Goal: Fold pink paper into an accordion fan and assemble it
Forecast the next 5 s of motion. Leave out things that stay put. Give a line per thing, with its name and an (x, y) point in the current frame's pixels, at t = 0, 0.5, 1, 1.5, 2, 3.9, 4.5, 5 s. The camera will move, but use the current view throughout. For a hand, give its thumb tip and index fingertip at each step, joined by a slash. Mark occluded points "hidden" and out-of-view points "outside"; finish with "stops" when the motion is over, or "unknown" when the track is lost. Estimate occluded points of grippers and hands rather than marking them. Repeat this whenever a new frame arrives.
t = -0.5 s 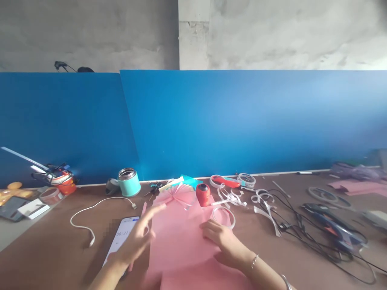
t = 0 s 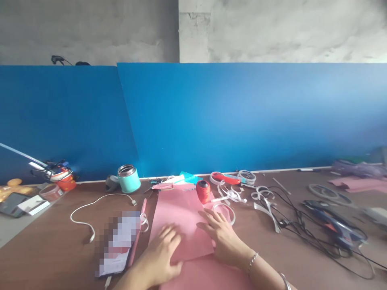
pink paper sheet: (181, 226) (180, 223) (183, 209) (184, 218) (185, 216) (190, 208) stops
narrow pink paper strip: (138, 232) (138, 232) (138, 232) (138, 232) (138, 232) hidden (159, 205) (179, 213)
left hand: (178, 265)/(184, 237) (170, 257)/(177, 260) (170, 241)/(176, 249) (172, 239)/(176, 247) (172, 237)/(172, 245) unknown
right hand: (215, 247)/(198, 230) (208, 248)/(210, 257) (212, 236)/(210, 244) (206, 241)/(204, 241) (210, 233)/(210, 241) (207, 234)/(207, 240) (198, 224)/(195, 228) (176, 214)/(178, 230)

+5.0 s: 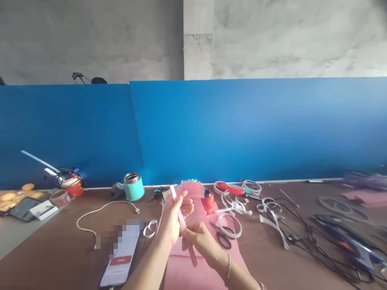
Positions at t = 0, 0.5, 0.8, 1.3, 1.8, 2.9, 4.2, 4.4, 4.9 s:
narrow pink paper strip: (183, 223) (183, 220) (183, 225) (193, 230) (197, 239) (186, 235) (193, 244) (193, 243) (193, 237)
left hand: (180, 191)/(184, 192) (171, 190)/(175, 190) (171, 191)/(175, 190) (191, 201)/(194, 200) (196, 206)/(197, 207) (180, 236)/(182, 243) (179, 238)/(183, 239) (183, 245)/(188, 243) (186, 241)/(189, 244)
right hand: (180, 224)/(182, 242) (188, 227)/(181, 235) (186, 231)/(180, 237) (193, 219)/(187, 227) (194, 216)/(191, 226) (193, 237)/(190, 243) (206, 241)/(204, 242) (206, 242)/(203, 243) (202, 240)/(201, 244)

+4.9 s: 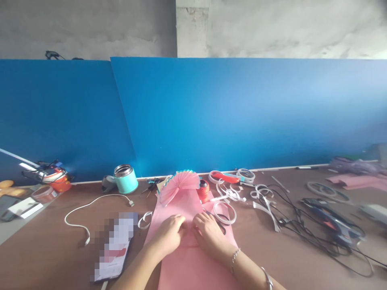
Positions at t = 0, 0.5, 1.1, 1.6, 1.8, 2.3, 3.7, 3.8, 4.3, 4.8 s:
left hand: (181, 229)/(185, 232) (178, 227)/(184, 223) (186, 223)/(188, 224) (189, 223)/(190, 222) (184, 224)/(189, 221) (190, 221)/(191, 224) (189, 223)/(192, 226) (189, 222)/(191, 225) (188, 221)/(191, 225) (190, 221)/(192, 223)
right hand: (197, 227)/(196, 231) (200, 224)/(197, 226) (200, 222)/(199, 223) (198, 222)/(197, 224) (196, 226)/(192, 217) (196, 223)/(198, 223) (198, 223)/(196, 224) (198, 222)/(194, 223) (197, 221)/(194, 220) (197, 222)/(195, 224)

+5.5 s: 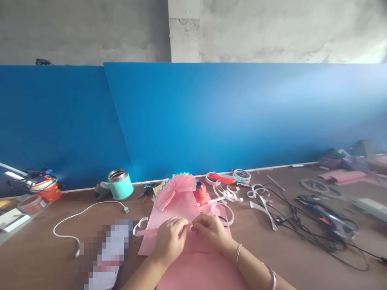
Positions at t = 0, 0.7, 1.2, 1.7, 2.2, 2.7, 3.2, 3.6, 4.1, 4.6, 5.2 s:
pleated pink paper fan: (176, 188) (176, 188) (171, 183) (165, 214) stops
narrow pink paper strip: (188, 226) (167, 224) (164, 228) (171, 236) (184, 216) (188, 213) (189, 214) (190, 213) stops
left hand: (186, 225)/(189, 230) (176, 223)/(182, 219) (179, 228)/(186, 224) (189, 235)/(196, 230) (183, 220)/(186, 221) (184, 219)/(188, 218) (184, 221)/(190, 220) (184, 222)/(189, 224) (188, 222)/(191, 225) (188, 221)/(193, 229) (186, 222)/(191, 230)
right hand: (194, 224)/(193, 228) (183, 201)/(177, 195) (176, 201)/(169, 193) (176, 226)/(168, 218) (188, 217)/(187, 218) (195, 210)/(196, 213) (190, 217)/(190, 218) (193, 213)/(194, 219) (192, 213)/(194, 221) (190, 216)/(191, 222) (194, 210)/(197, 219)

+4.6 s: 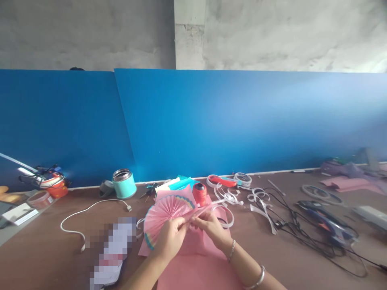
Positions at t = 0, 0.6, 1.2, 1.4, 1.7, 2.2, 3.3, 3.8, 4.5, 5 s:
narrow pink paper strip: (192, 214) (194, 213) (194, 214) (194, 214) (197, 213) (198, 211) (199, 210) (202, 208) (203, 207) (205, 207)
left hand: (189, 221)/(193, 230) (188, 221)/(191, 230) (189, 222)/(194, 226) (188, 222)/(195, 222) (188, 224)/(191, 217) (186, 220)/(188, 224) (188, 220)/(188, 216) (185, 218)/(185, 223) (186, 217)/(186, 222) (190, 221)/(191, 218)

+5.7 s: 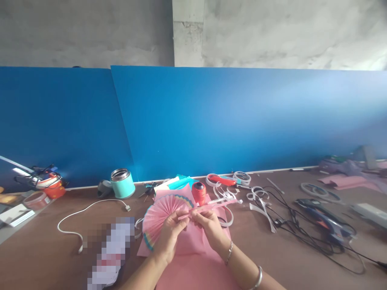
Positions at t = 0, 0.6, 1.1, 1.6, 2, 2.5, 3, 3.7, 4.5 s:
pleated pink paper fan: (166, 213) (166, 213) (166, 213) (166, 213) (170, 210) (170, 205) (178, 200) stops
narrow pink paper strip: (204, 208) (198, 208) (177, 191) (191, 212) (206, 245) (188, 247) (187, 246) (187, 246) (190, 248)
left hand: (188, 217)/(188, 215) (181, 210)/(181, 214) (162, 201)/(160, 204) (180, 209)/(181, 215) (170, 220)/(168, 226) (169, 215)/(169, 220) (178, 213)/(177, 218) (179, 213)/(179, 219) (181, 213)/(179, 221)
right hand: (192, 212)/(192, 221) (197, 207)/(197, 217) (225, 191)/(224, 192) (192, 216)/(186, 217) (194, 215)/(196, 220) (184, 235)/(183, 234) (183, 228)/(185, 235) (183, 228)/(185, 237) (186, 231)/(189, 237)

